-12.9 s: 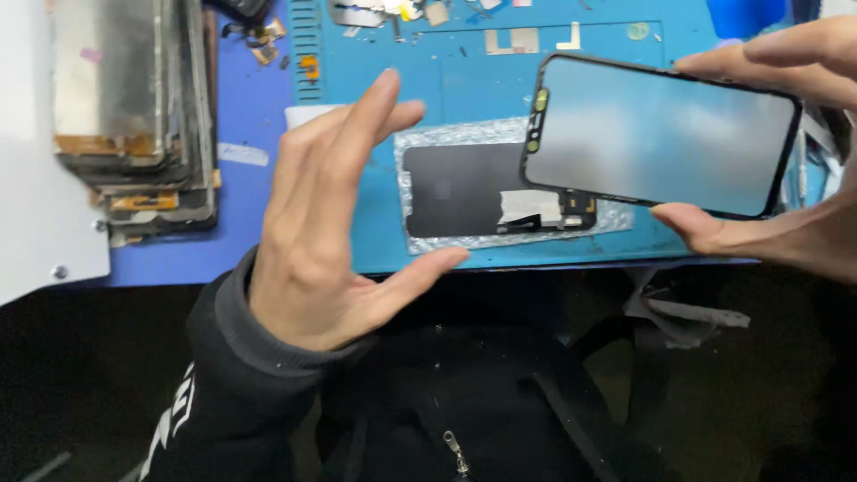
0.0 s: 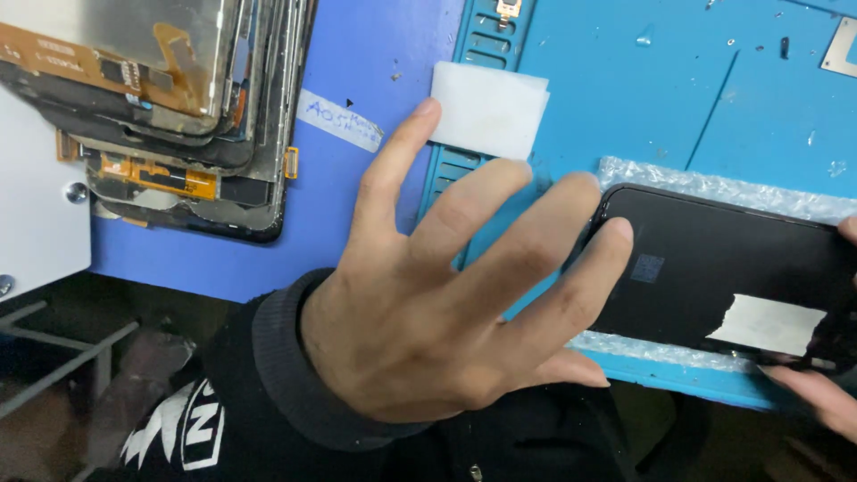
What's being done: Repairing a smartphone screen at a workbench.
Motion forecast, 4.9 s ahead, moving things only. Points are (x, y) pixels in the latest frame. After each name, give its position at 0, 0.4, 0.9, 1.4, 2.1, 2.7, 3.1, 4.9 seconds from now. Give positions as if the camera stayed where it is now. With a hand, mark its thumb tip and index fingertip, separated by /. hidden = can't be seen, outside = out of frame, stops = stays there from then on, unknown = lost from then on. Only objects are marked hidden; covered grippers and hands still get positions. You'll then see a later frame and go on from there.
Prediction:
black-framed front glass: (716, 278) (722, 292) (750, 298) (765, 296) (822, 304) (732, 298) (714, 295) (769, 319)
black phone display panel with white tape: (716, 278) (722, 292) (750, 298) (765, 296) (822, 304) (732, 298) (714, 295) (769, 319)
left hand: (615, 385)/(619, 235) (628, 388)/(618, 238) (624, 378)/(615, 243) (613, 372)/(603, 246) (599, 361)/(605, 241) (569, 372)/(575, 259) (555, 372)/(579, 252) (556, 371)/(605, 264)
right hand: (811, 363)/(832, 312) (776, 375)/(817, 289) (760, 393)/(839, 293) (755, 407)/(842, 292) (784, 394)/outside (831, 436)/outside outside/(838, 438) (792, 392)/(833, 351)

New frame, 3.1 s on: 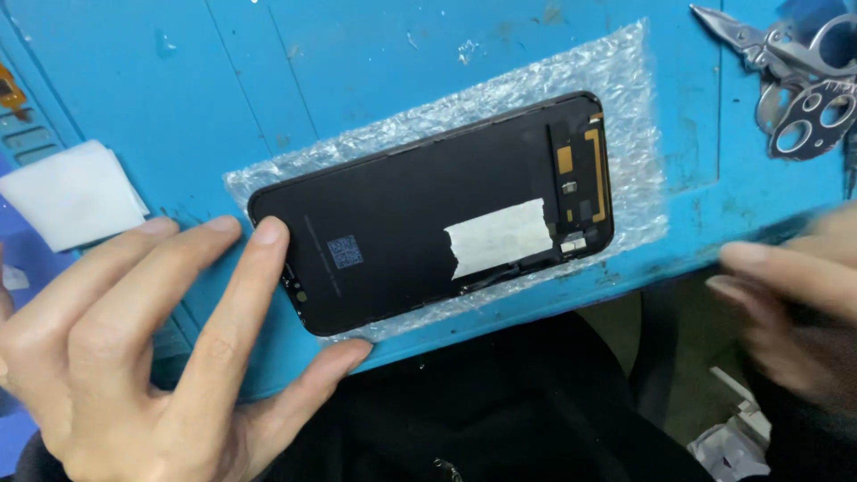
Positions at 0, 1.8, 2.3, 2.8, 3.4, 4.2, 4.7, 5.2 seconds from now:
black-framed front glass: (435, 214) (423, 237) (195, 421) outside (451, 252) (425, 266) stops
black phone display panel with white tape: (435, 214) (423, 237) (195, 421) outside (451, 252) (425, 266) stops
left hand: (339, 358)/(279, 243) (325, 360)/(256, 253) (277, 402)/(214, 344) (293, 411)/(206, 352) (314, 411)/(250, 385) (309, 396)/(255, 370) (315, 376)/(287, 341) (314, 385)/(294, 347)
right hand: (747, 323)/(741, 255) (651, 242)/(658, 189) unknown

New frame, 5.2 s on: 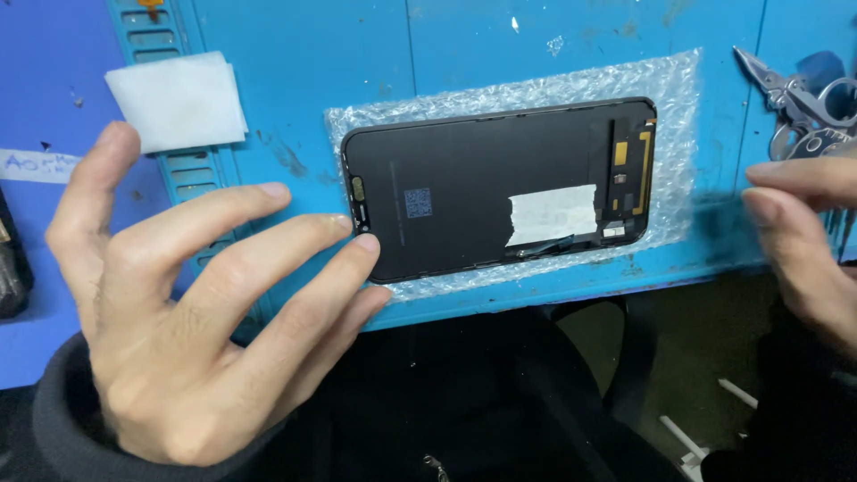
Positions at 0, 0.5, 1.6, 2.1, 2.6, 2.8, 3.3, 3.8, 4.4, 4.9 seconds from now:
left hand: (363, 301)/(355, 253) (367, 297)/(355, 261) (370, 285)/(354, 255) (371, 288)/(354, 254) (371, 288)/(354, 254) (370, 286)/(353, 252) stops
right hand: (758, 207)/(770, 185) (705, 230)/(701, 198) (721, 206)/(721, 174) (718, 209)/(728, 189) (717, 211)/(719, 182) (713, 212)/(712, 179) (713, 209)/(710, 175) (622, 260)/(612, 202) (600, 253)/(594, 231) (607, 255)/(595, 214)

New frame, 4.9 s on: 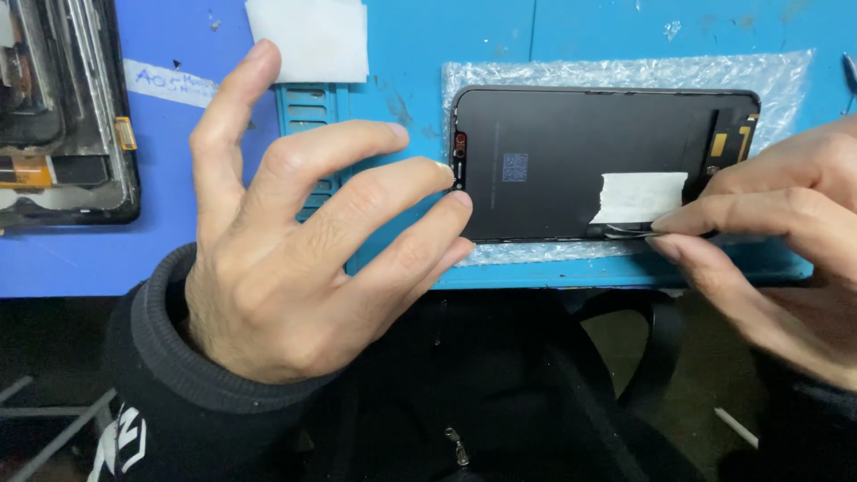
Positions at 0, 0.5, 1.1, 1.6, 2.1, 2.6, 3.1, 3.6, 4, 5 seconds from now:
left hand: (449, 239)/(453, 199) (453, 240)/(451, 206) (441, 238)/(451, 222) (426, 266)/(425, 227) (401, 254)/(414, 240) (408, 256)/(421, 240) (414, 257)/(428, 238) (426, 256)/(437, 233) (434, 253)/(444, 228) (421, 257)/(435, 238)
right hand: (675, 249)/(673, 205) (693, 247)/(671, 228) (722, 266)/(692, 236) (758, 236)/(736, 210) (764, 212)/(748, 218) (763, 215)/(744, 204) (760, 237)/(739, 210) (758, 233)/(740, 213) (753, 236)/(733, 218) (759, 247)/(734, 218)

